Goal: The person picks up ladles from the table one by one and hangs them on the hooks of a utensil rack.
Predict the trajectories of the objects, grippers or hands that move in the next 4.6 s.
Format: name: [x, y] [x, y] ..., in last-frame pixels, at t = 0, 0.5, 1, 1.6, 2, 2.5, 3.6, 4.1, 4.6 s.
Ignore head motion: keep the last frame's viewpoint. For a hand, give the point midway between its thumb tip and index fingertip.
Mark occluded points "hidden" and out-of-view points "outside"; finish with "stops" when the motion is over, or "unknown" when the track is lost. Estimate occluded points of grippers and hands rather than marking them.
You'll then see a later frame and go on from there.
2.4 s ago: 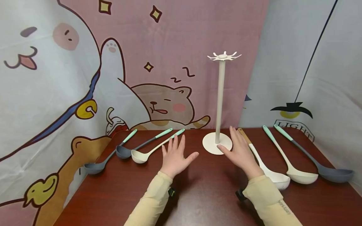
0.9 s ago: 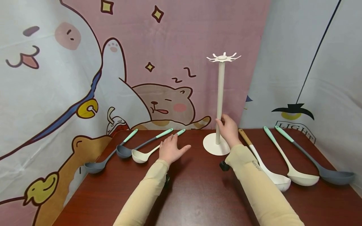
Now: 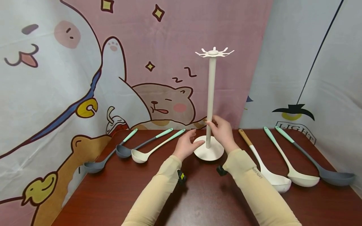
white utensil rack: [210, 105] [204, 114] [204, 119] stops
left hand: [202, 135] [208, 140] [208, 146] [207, 149] [208, 149] [207, 149] [208, 118] [210, 111] [211, 114]
right hand: [209, 121] [204, 130] [203, 135] [203, 138] [204, 135] [217, 122] [252, 128] [253, 132] [253, 139]

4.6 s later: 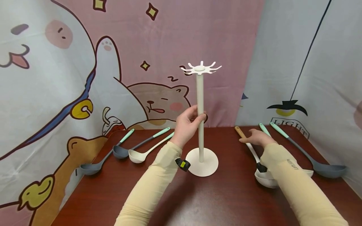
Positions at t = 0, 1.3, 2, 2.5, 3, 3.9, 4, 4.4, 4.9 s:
white ladle with wooden handle: [257, 158] [257, 156] [255, 149] [253, 145] [250, 139] [242, 128] [241, 127] [238, 122] [234, 116]
right hand: [249, 136] [250, 144] [248, 134] [247, 130] [246, 125] [241, 117] [240, 115] [237, 111] [233, 106]

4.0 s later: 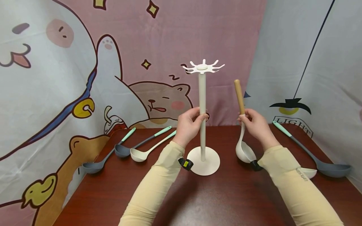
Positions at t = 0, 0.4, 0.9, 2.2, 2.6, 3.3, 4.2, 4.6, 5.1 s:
white ladle with wooden handle: [243, 126] [239, 122] [236, 115] [226, 103] [222, 103] [220, 106] [215, 106] stops
right hand: [242, 114] [239, 110] [235, 105] [224, 94] [221, 95] [218, 98] [215, 104] [221, 109] [225, 117]

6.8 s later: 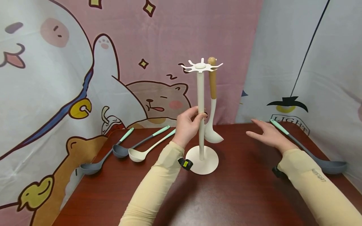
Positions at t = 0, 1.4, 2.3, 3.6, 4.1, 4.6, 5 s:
large cream ladle with mint handle: [281, 149] [281, 149] [281, 149] hidden hidden hidden [274, 142]
right hand: [252, 127] [272, 135] [276, 144] unknown

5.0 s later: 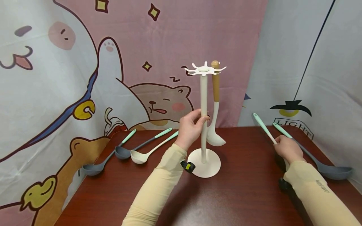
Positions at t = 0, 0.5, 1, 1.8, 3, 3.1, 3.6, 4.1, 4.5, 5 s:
large cream ladle with mint handle: [277, 146] [273, 141] [267, 136] [260, 130] [254, 119] [254, 119] [253, 113] [248, 112] [244, 113] [239, 115]
right hand: [280, 145] [275, 139] [267, 133] [261, 126] [255, 119] [255, 118] [255, 114] [250, 113] [245, 114] [240, 116]

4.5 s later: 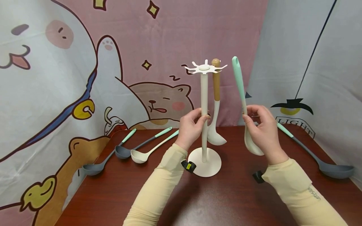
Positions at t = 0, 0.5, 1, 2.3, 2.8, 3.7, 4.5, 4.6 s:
large cream ladle with mint handle: [245, 112] [240, 114] [237, 114] [224, 117] [221, 115] stops
right hand: [246, 113] [241, 115] [238, 116] [229, 123] [236, 125] [248, 134] [261, 139] [262, 140]

